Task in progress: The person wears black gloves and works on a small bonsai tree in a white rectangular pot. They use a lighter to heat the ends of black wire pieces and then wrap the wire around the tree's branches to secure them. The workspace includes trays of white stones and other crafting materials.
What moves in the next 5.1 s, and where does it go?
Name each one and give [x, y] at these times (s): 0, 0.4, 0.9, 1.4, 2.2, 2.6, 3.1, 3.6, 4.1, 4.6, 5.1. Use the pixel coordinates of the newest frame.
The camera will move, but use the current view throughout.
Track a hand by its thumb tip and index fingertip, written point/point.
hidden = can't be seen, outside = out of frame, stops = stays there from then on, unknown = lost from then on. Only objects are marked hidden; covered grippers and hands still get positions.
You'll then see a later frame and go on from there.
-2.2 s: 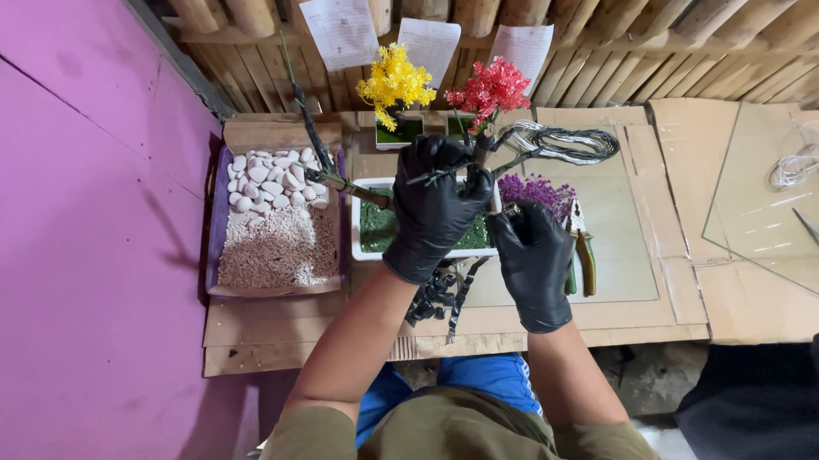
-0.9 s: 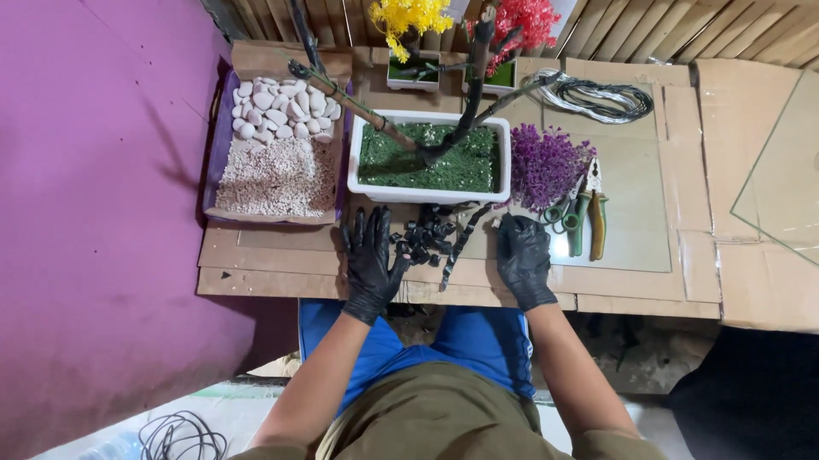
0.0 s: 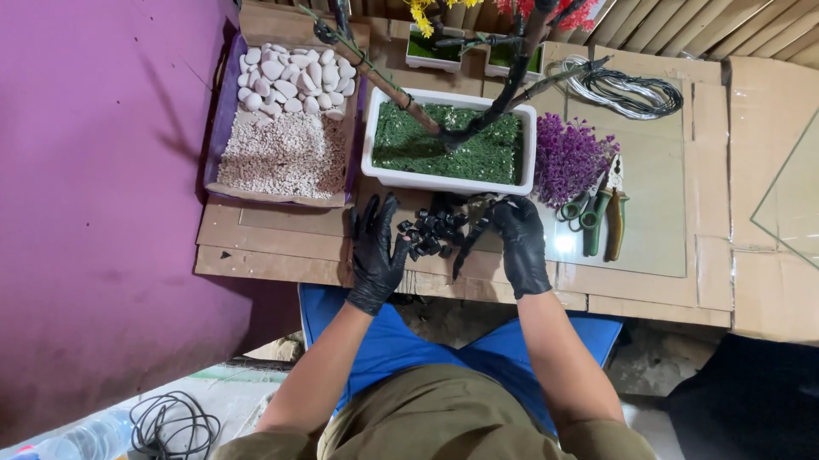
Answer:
black tape strip: [471, 238] [479, 239] [496, 202] [510, 225] [495, 217] [499, 214] [494, 229] [504, 234] [503, 249] [540, 250] [536, 250]
left hand: [409, 233]/[392, 198] [406, 231]/[397, 197] [406, 236]/[410, 210] [492, 195]/[503, 206] [484, 199]/[488, 201] [482, 203]/[483, 208] [481, 208]/[478, 216] [491, 212]/[488, 221] [497, 236]/[501, 235] [501, 184]/[502, 181] [466, 197]/[479, 185]
right hand: [497, 208]/[508, 196] [514, 215]/[513, 209] [511, 212]/[506, 207] [522, 212]/[510, 214] [497, 211]/[494, 210] [503, 235]/[497, 218] [492, 227]/[493, 220] [497, 228]/[496, 231] [505, 239]/[504, 242] [559, 201]/[555, 202] [554, 216]/[554, 214]

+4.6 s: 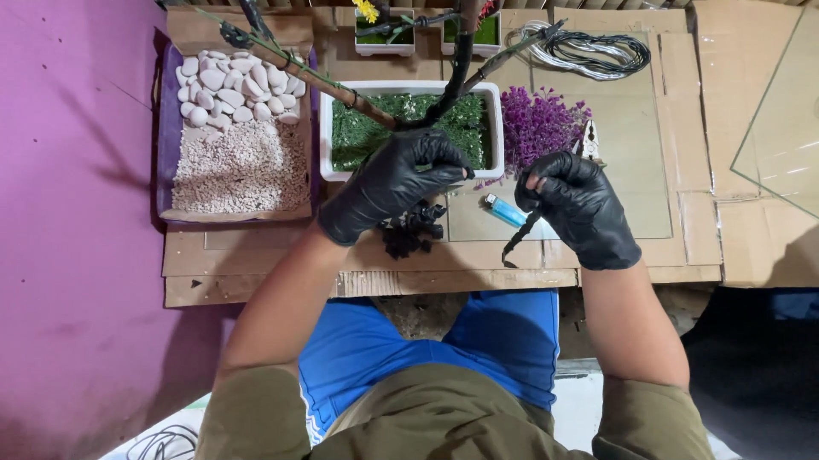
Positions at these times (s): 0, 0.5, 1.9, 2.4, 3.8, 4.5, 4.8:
black tape strip: [520, 235] [516, 234] [498, 238] [495, 225] [503, 212] [504, 212] [469, 215]
left hand: [469, 171]/[469, 168] [436, 188]/[447, 174] [379, 229]/[349, 182] [479, 230]/[483, 193] [416, 217]/[416, 226] [392, 208]/[386, 190] [501, 250]/[485, 165]
right hand: [533, 180]/[529, 181] [531, 196]/[531, 193] [505, 207]/[503, 206] [524, 181]/[513, 187] [663, 186]/[662, 191] [639, 180]/[629, 190] [511, 175]/[509, 175]

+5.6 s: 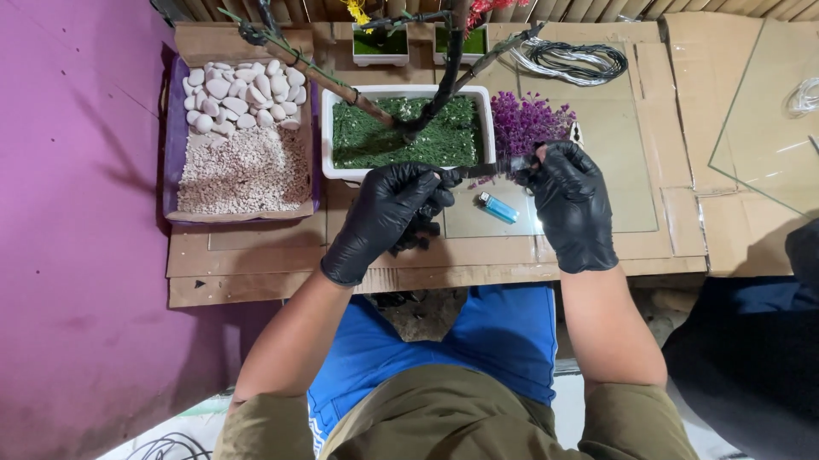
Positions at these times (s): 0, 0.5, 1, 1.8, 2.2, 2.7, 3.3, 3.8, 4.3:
black tape strip: [486, 169] [474, 189] [452, 199] [452, 215] [462, 244] [443, 233] [426, 223] [426, 218] [448, 192]
left hand: [440, 173]/[448, 176] [464, 207]/[472, 210] [449, 202]/[454, 213] [449, 213]/[453, 221] [465, 230]/[462, 249] [450, 189]/[434, 202] [428, 175]/[446, 167] [422, 180]/[448, 165] [420, 202]/[430, 181]
right hand: [538, 150]/[536, 149] [489, 163]/[448, 139] [451, 206]/[451, 195] [454, 222]/[451, 220] [472, 240]/[473, 241] [506, 210]/[505, 212] [429, 228]/[424, 221] [428, 225]/[427, 213] [464, 197]/[459, 196]

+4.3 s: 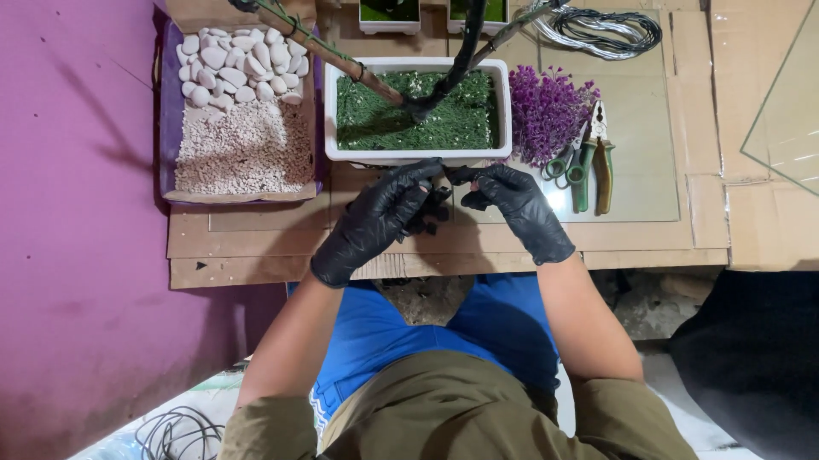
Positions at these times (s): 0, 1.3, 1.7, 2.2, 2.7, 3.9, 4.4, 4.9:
black tape strip: [461, 175] [499, 182] [504, 192] [473, 213] [475, 211] [471, 193] [491, 193] [480, 213]
left hand: [431, 187]/[443, 165] [439, 179]/[442, 160] [393, 191]/[385, 169] [476, 217]/[475, 199] [471, 202]/[473, 205] [424, 173]/[427, 186] [487, 322]/[489, 313] [487, 209]/[483, 205]
right hand: [478, 181]/[473, 180] [526, 160]/[520, 166] [514, 178]/[512, 182] [470, 221]/[475, 198] [469, 221]/[475, 207] [511, 210]/[517, 197] [503, 196]/[511, 182] [484, 213]/[489, 196]

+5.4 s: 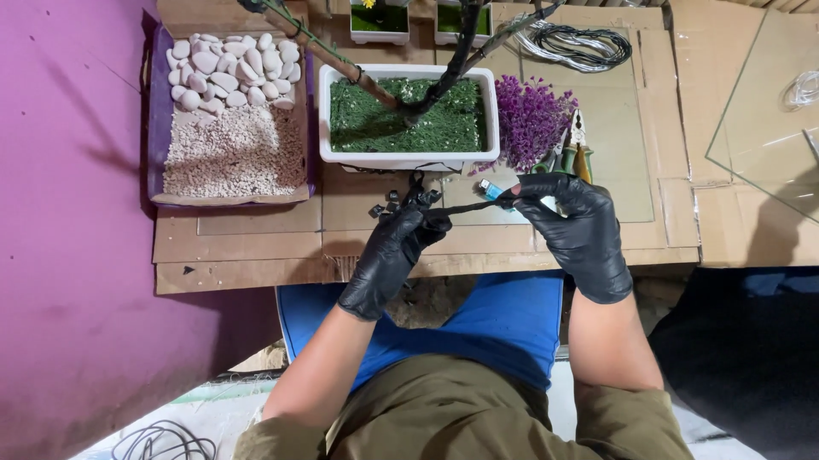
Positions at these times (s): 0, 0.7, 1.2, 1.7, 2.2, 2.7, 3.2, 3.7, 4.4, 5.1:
black tape strip: [466, 207] [459, 203] [444, 215] [448, 227] [444, 214] [459, 224] [464, 210] [483, 173] [469, 133] [476, 83]
left hand: [423, 213]/[432, 205] [461, 214]/[456, 195] [448, 215]/[452, 211] [443, 222]/[450, 199] [435, 210]/[445, 185] [465, 199]/[454, 191] [450, 185]/[448, 182] [466, 155]/[468, 150] [468, 112]/[465, 95] [464, 43]/[458, 27]
right hand: [504, 198]/[514, 183] [464, 196]/[456, 186] [492, 176]/[487, 159] [441, 217]/[438, 204] [445, 209]/[444, 206] [454, 223]/[449, 203] [476, 221]/[467, 187] [547, 162]/[563, 119] [462, 144]/[471, 105] [478, 101]/[474, 75]

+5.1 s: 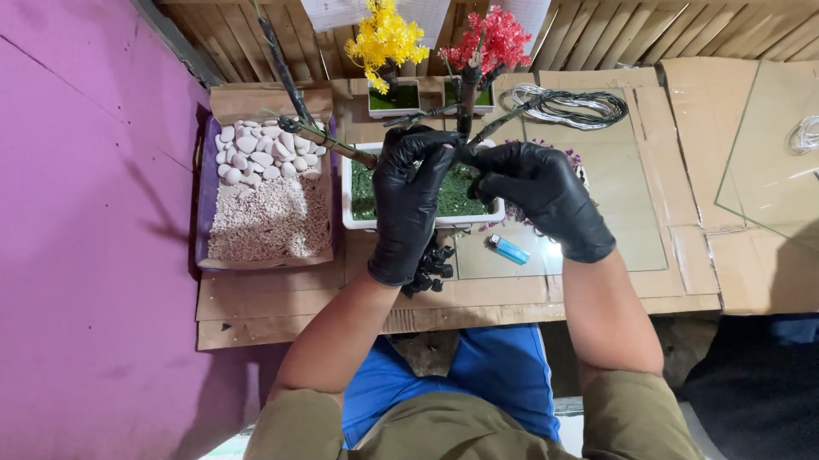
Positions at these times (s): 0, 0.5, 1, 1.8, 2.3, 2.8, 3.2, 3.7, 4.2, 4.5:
black tape strip: [471, 172] [485, 144] [471, 158] [470, 150] [451, 147] [444, 147] [445, 137] [459, 129] [466, 126] [470, 123]
left hand: [457, 145]/[451, 134] [484, 160]/[480, 145] [465, 155]/[465, 140] [471, 144]/[463, 130] [432, 139]/[416, 122] [420, 164]/[414, 129] [407, 146]/[412, 128] [455, 125]/[446, 113] [453, 117]/[444, 106] [453, 111]/[453, 98]
right hand: [474, 185]/[470, 163] [496, 178]/[528, 106] [482, 164]/[495, 109] [465, 153]/[475, 141] [461, 141]/[472, 135] [451, 144]/[455, 136] [449, 136]/[451, 123] [457, 123]/[465, 118] [468, 116]/[476, 117] [476, 113]/[482, 114]

